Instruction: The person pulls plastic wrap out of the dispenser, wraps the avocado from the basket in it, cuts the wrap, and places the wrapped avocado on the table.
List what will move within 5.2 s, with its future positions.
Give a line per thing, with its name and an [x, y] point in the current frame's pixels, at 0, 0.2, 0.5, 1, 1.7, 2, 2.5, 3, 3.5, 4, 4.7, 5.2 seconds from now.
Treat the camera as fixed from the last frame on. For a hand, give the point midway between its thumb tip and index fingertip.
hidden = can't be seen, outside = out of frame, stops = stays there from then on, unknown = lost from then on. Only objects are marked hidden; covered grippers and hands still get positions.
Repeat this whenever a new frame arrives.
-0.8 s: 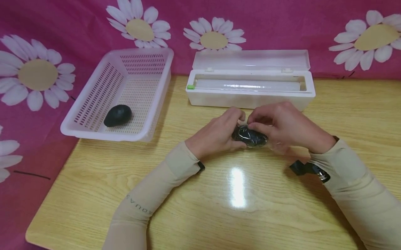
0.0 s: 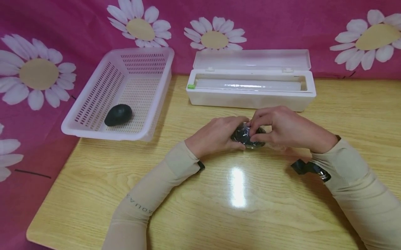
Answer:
clear piece of plastic wrap: [254, 137] [257, 137] [264, 136] [267, 136] [267, 133] [266, 135] [259, 136] [251, 139] [250, 141] [249, 142] [250, 140] [255, 137]
right hand: [251, 141] [253, 134] [269, 117] [290, 123] [281, 117] [278, 118] [261, 131] [253, 140] [252, 138] [251, 140] [256, 132] [271, 134]

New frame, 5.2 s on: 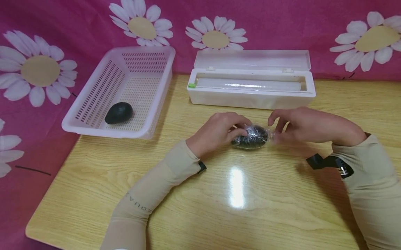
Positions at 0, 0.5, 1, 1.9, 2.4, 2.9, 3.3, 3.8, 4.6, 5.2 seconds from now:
left hand: [250, 129] [251, 132] [250, 132] [243, 137] [242, 136] [244, 133] [247, 132] [248, 132] [250, 129] [246, 130]
right hand: [271, 134] [265, 128] [255, 130] [256, 135] [256, 134] [255, 138] [254, 137] [255, 137] [258, 133] [253, 132]

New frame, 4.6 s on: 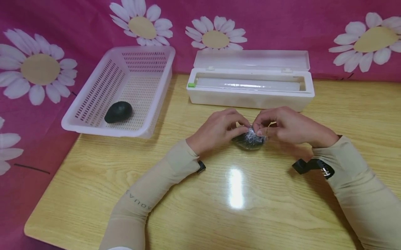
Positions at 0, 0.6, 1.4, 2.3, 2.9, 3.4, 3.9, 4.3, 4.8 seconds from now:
left hand: [249, 129] [246, 130] [248, 126] [249, 131] [252, 136] [253, 136] [252, 137] [252, 136] [254, 131]

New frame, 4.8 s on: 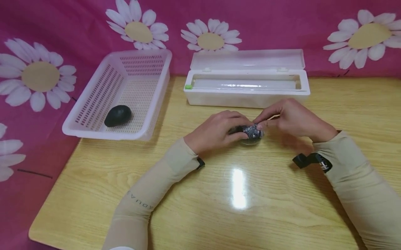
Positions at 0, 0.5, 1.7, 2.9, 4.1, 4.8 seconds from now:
dark avocado: [249, 133] [246, 129] [264, 123] [291, 121] [349, 117] [368, 112]
clear piece of plastic wrap: [251, 133] [247, 128] [266, 123] [294, 121] [351, 117] [370, 112]
left hand: [251, 131] [251, 122] [259, 123] [282, 122] [331, 118] [349, 115]
right hand: [256, 125] [250, 131] [265, 126] [290, 125] [343, 118] [361, 114]

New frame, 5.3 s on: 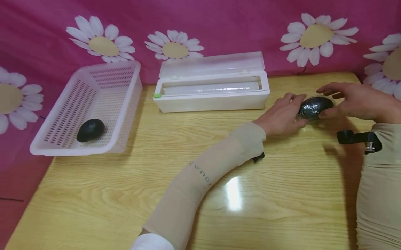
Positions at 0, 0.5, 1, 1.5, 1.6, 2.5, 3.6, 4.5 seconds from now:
left hand: [304, 108] [291, 105] [239, 101] [201, 93] [197, 93] [195, 97] [193, 96] [188, 97]
right hand: [317, 104] [306, 96] [275, 99] [250, 94] [246, 93] [229, 97] [232, 95] [234, 93]

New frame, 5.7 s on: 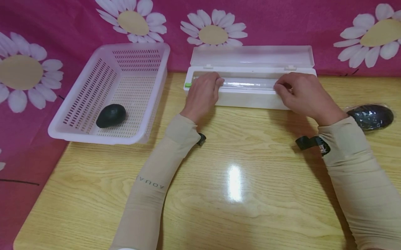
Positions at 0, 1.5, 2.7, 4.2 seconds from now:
left hand: [223, 84] [223, 79] [220, 81] [209, 75]
right hand: [274, 90] [281, 78] [284, 78] [288, 74]

